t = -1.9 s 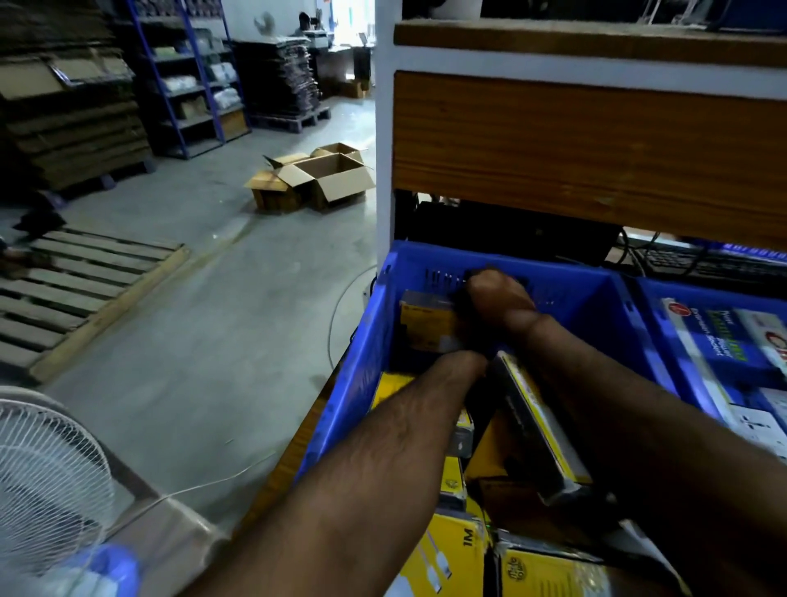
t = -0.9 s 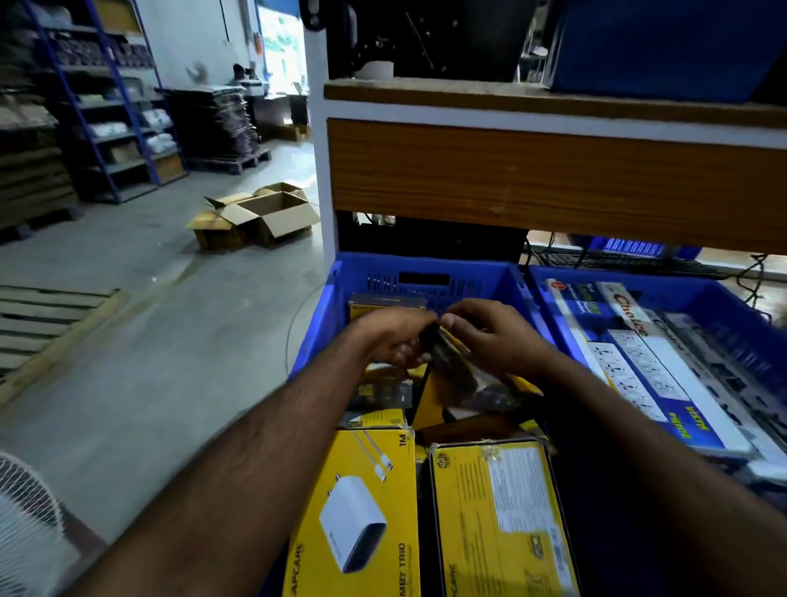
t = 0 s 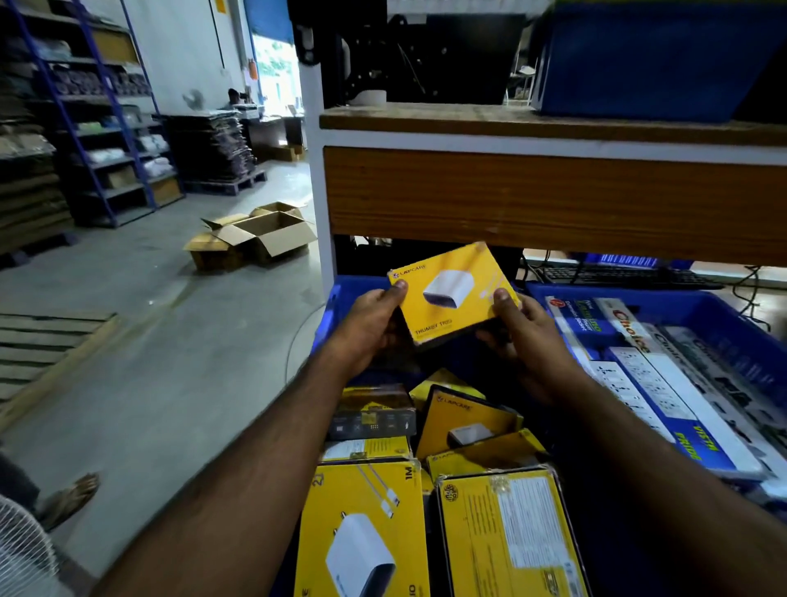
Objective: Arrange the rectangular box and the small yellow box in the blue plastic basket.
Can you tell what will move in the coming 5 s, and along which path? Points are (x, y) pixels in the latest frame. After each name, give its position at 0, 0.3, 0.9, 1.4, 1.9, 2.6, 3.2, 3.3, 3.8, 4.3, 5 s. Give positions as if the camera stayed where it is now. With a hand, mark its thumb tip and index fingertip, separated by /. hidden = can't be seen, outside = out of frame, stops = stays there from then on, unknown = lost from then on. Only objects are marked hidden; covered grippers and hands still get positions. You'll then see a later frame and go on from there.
small yellow charger box: (453, 293) (449, 309) (451, 305) (439, 302) (393, 328) (374, 345) stops
small yellow charger box: (464, 425) (464, 425) (464, 425) (464, 425) (463, 429) (454, 425) (462, 426) (465, 425) (463, 390) (450, 312) (434, 302)
left hand: (403, 286)/(415, 302) (395, 288)/(406, 303) (401, 281)/(422, 305) (427, 348)/(426, 352) (468, 407)/(447, 401) (456, 430)/(431, 412) (452, 427)/(435, 401) (450, 425)/(437, 400) (446, 340)/(440, 348) (396, 275)/(409, 282) (407, 294)/(408, 296)
right hand: (499, 293)/(490, 296) (471, 314)/(496, 266) (497, 291)/(477, 318) (478, 313)/(484, 284) (432, 323)/(429, 300) (412, 346)/(411, 322) (448, 349)/(440, 342) (456, 362)/(443, 355) (476, 325)/(471, 307) (478, 322)/(479, 310) (431, 363)/(429, 316)

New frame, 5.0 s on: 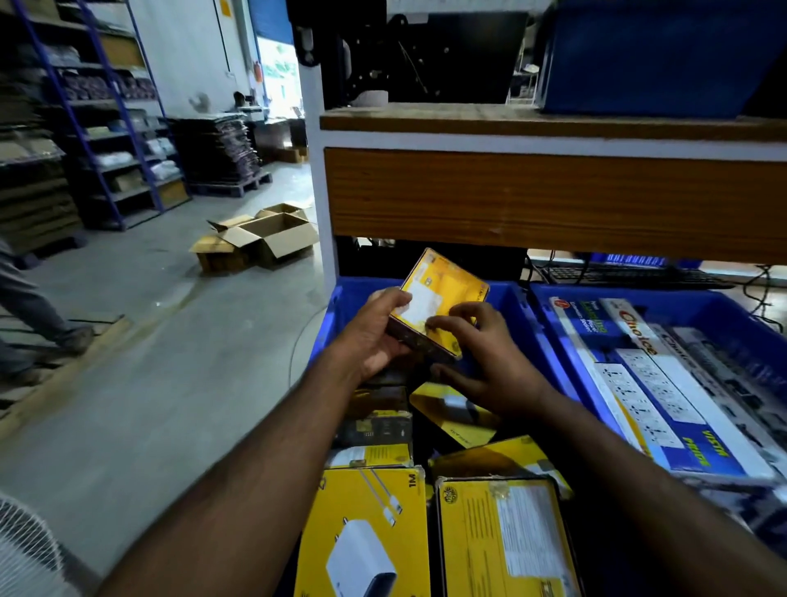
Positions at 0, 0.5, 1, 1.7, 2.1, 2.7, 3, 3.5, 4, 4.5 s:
small yellow charger box: (437, 304) (459, 297) (454, 343) (472, 322) (469, 325) (429, 335) (386, 336) (380, 349) (363, 372) (387, 411)
small yellow charger box: (455, 414) (455, 414) (455, 414) (455, 414) (455, 414) (460, 427) (446, 427) (454, 422) (450, 437) (457, 451)
left hand: (409, 296)/(410, 298) (428, 312)/(426, 304) (409, 306)/(415, 295) (410, 353)/(411, 355) (429, 390)/(411, 391) (421, 423)/(414, 407) (439, 418)/(432, 405) (445, 417)/(442, 405) (446, 417)/(439, 410) (450, 405)/(447, 401)
right hand: (433, 366)/(432, 318) (473, 321)/(485, 304) (499, 315)/(504, 289) (490, 320)/(510, 291) (489, 324)/(510, 296) (463, 330)/(470, 302) (429, 330)/(437, 305) (426, 344)/(430, 318) (409, 372)/(406, 345) (453, 358)/(438, 344)

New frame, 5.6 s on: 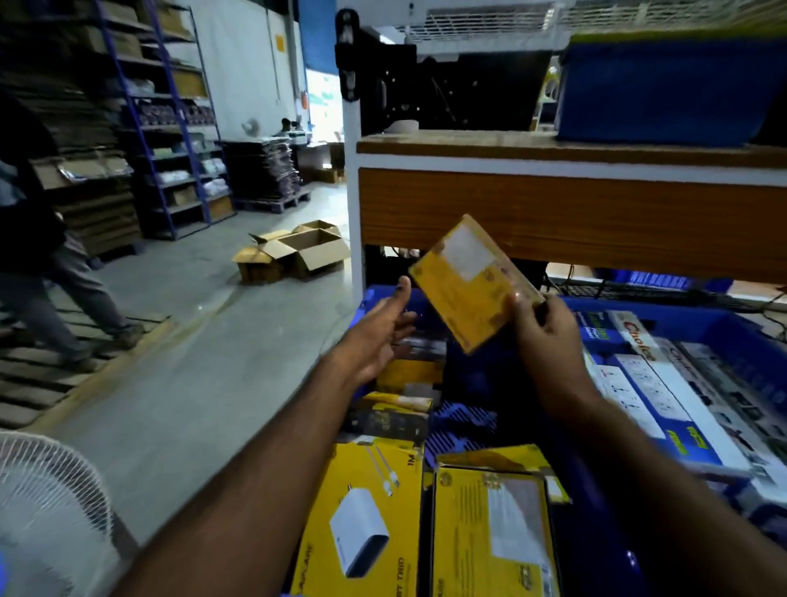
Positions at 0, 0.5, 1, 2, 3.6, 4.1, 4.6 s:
small yellow charger box: (475, 283) (457, 302) (483, 312) (457, 348) (432, 348) (462, 332) (429, 334)
small yellow charger box: hidden hidden hidden hidden (406, 430) (404, 416) (439, 431)
small yellow charger box: (396, 402) (396, 402) (396, 402) (396, 402) hidden hidden (482, 403)
left hand: (406, 280)/(416, 298) (431, 303)/(440, 302) (413, 290)/(433, 304) (419, 381)/(417, 387) (422, 406)/(406, 409) (423, 378)/(412, 384) (446, 398)/(444, 409)
right hand: (515, 295)/(516, 297) (493, 331)/(485, 332) (519, 320)/(516, 315) (502, 336)/(509, 316) (480, 340)/(484, 313) (504, 327)/(516, 300) (478, 322)/(484, 294)

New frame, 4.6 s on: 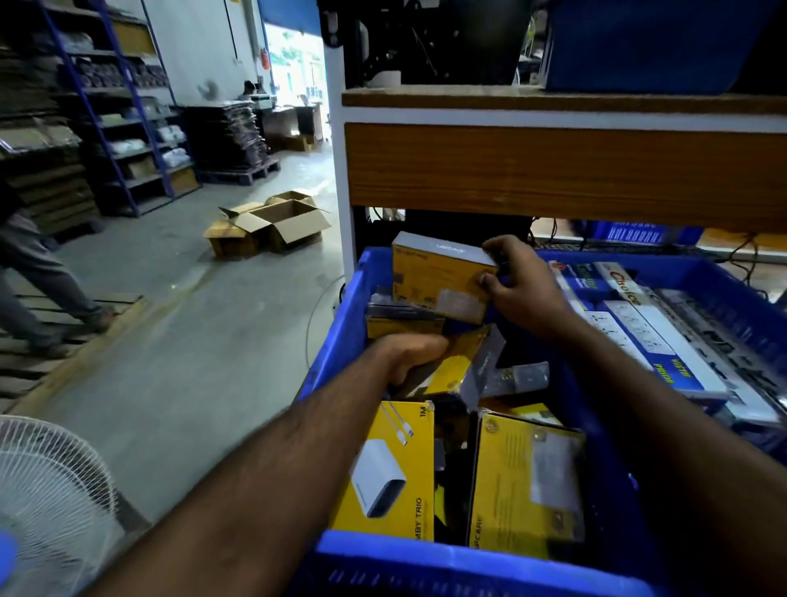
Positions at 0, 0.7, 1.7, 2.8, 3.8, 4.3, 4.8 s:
small yellow charger box: (443, 278) (387, 312) (382, 327) (398, 328) stops
small yellow charger box: (449, 375) (464, 388) (463, 389) (483, 381) (477, 273) (487, 279) (481, 288)
small yellow charger box: (486, 350) hidden hidden hidden (442, 361) stops
left hand: (449, 349)/(448, 359) (487, 350)/(471, 360) (444, 356)/(449, 362) (482, 371)/(439, 364) (448, 277)/(455, 283) (435, 258)/(449, 277) (424, 261)/(444, 282)
right hand: (478, 272)/(483, 245) (429, 310)/(430, 291) (417, 321)/(424, 310) (508, 320)/(494, 311) (511, 284)/(516, 274) (537, 258)/(548, 256) (518, 276)/(528, 252)

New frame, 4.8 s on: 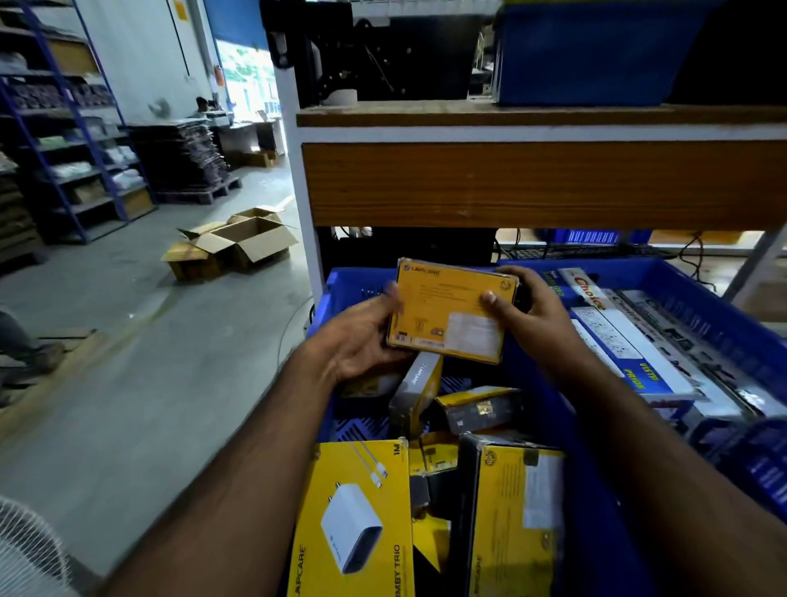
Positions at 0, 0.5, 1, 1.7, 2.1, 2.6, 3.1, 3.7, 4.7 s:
small yellow charger box: (451, 310) (445, 309) (444, 286) (365, 367) (353, 377) (385, 382) stops
small yellow charger box: (477, 410) (477, 410) (477, 410) (477, 410) (476, 410) (475, 411) (487, 412) (459, 324) (451, 271)
small yellow charger box: (417, 389) (426, 373) (453, 350) (453, 367) stops
left hand: (392, 285)/(415, 304) (427, 408)/(409, 396) (465, 352)/(446, 337) (458, 420)/(449, 433) (441, 425)/(418, 427) (439, 428)/(429, 417) (468, 421)/(463, 405) (435, 322)/(431, 310) (400, 281)/(405, 268)
right hand: (487, 294)/(495, 268) (486, 298)/(500, 274) (490, 283)/(511, 262) (414, 346)/(417, 321) (409, 366)/(410, 348) (456, 359)/(445, 361) (472, 350)/(454, 347) (498, 284)/(500, 266) (487, 295)/(501, 263)

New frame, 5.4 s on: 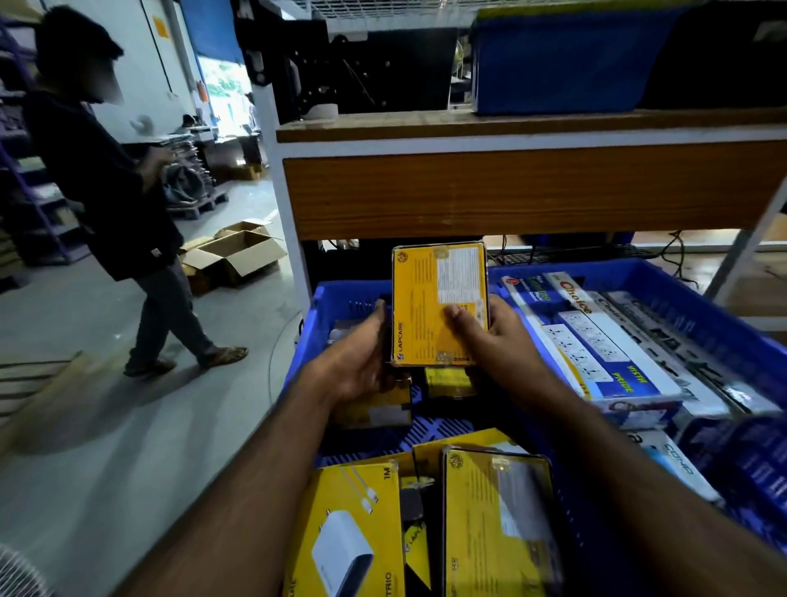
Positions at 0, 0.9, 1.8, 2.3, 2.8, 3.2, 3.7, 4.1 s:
small yellow charger box: (439, 304) (419, 334) (374, 404) (379, 417) stops
small yellow charger box: (449, 382) (449, 382) (449, 382) (449, 382) (435, 366) (437, 346) (440, 330) (444, 299)
left hand: (384, 303)/(426, 330) (373, 287)/(384, 291) (358, 403)/(361, 371) (417, 399)/(401, 346) (418, 392)/(416, 367) (416, 397)/(418, 365) (415, 343)/(398, 331) (387, 276)/(415, 307)
right hand: (452, 307)/(455, 303) (450, 324)/(459, 296) (435, 374)/(434, 349) (459, 373)/(450, 349) (437, 402)/(436, 390) (432, 366)/(427, 351) (458, 295)/(466, 294) (527, 277)/(504, 272)

